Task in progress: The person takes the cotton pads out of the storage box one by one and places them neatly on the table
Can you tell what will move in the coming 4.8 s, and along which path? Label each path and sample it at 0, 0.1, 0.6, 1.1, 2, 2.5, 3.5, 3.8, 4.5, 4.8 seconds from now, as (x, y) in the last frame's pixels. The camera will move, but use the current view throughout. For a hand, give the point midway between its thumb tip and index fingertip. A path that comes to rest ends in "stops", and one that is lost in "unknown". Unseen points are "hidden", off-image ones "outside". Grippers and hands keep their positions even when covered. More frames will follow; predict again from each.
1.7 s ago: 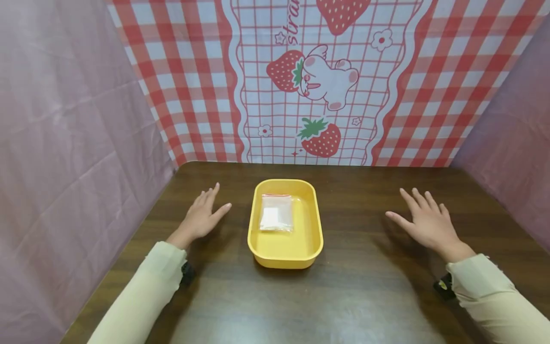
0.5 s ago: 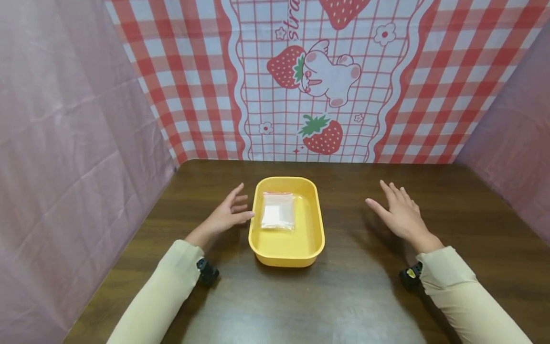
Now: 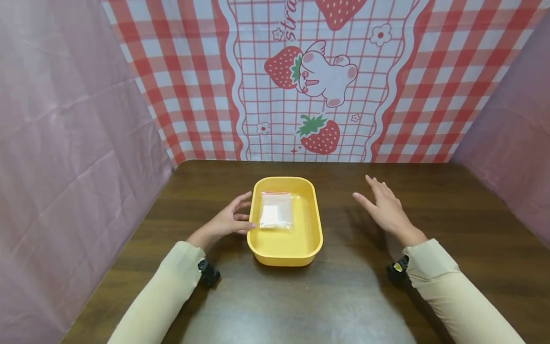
right hand: (366, 184) (363, 183) (352, 174) (340, 167) (324, 156) (313, 152) (282, 175) (276, 188) (276, 213) (276, 214)

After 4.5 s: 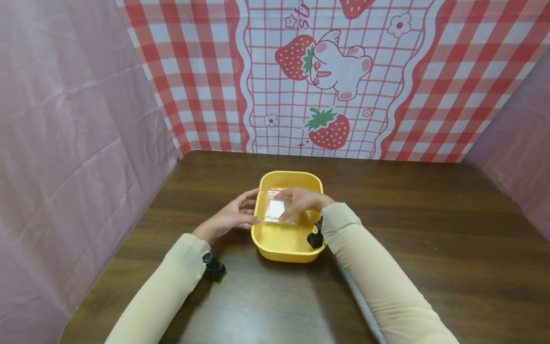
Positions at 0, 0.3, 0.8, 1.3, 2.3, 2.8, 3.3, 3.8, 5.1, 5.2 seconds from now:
cotton pad in clear zip bag: (281, 207) (281, 207) (281, 204) (281, 196) (302, 183) (326, 185) (344, 187) (357, 201) (359, 213) (360, 214)
right hand: (282, 208) (282, 210) (283, 206) (282, 197) (301, 183) (322, 185) (341, 188) (354, 201) (354, 216) (354, 216)

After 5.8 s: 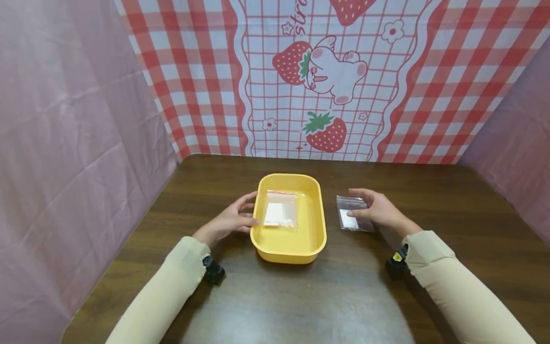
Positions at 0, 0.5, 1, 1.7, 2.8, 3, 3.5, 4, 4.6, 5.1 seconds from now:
cotton pad in clear zip bag: (281, 209) (281, 209) (281, 209) (281, 209) (281, 209) (281, 209) (281, 209) (279, 209) (279, 207) (279, 197)
right hand: (353, 202) (342, 197) (325, 189) (304, 179) (283, 175) (281, 181) (278, 196) (278, 210) (279, 208) (277, 198)

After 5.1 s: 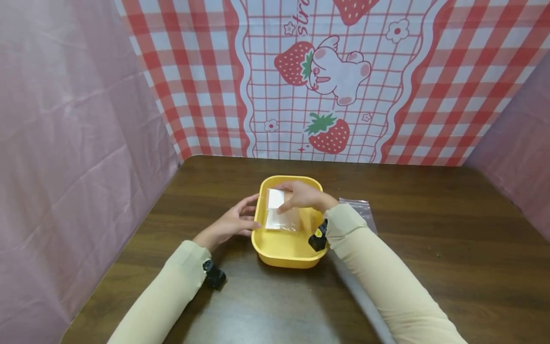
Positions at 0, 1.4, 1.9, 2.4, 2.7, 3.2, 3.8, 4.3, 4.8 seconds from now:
cotton pad in clear zip bag: (281, 200) (294, 207) (311, 214) (338, 224) (351, 231) (379, 231) (401, 223) stops
right hand: (279, 201) (293, 207) (311, 213) (335, 224) (348, 228) (375, 230) (397, 221) stops

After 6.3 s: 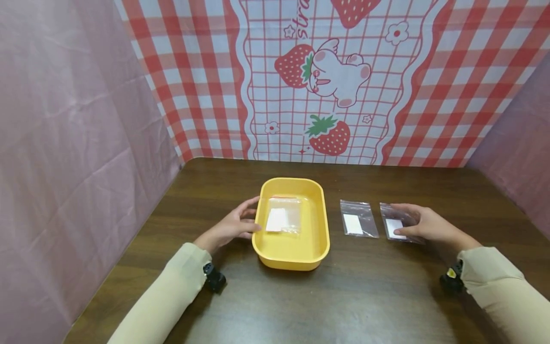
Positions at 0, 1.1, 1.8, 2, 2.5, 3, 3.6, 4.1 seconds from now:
right hand: (396, 218) (372, 205) (348, 194) (341, 190) (324, 178) (306, 170) (291, 170) (280, 196)

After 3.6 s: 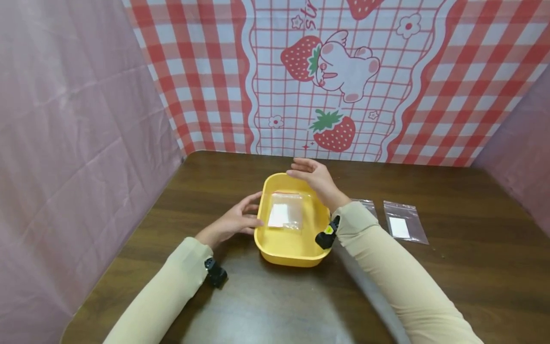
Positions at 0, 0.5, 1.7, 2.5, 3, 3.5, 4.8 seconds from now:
cotton pad in clear zip bag: (285, 211) (285, 211) (284, 204) (285, 188) (290, 191) (307, 202) (380, 245)
right hand: (296, 166) (284, 192) (284, 204) (284, 189) (289, 193) (306, 202) (373, 244)

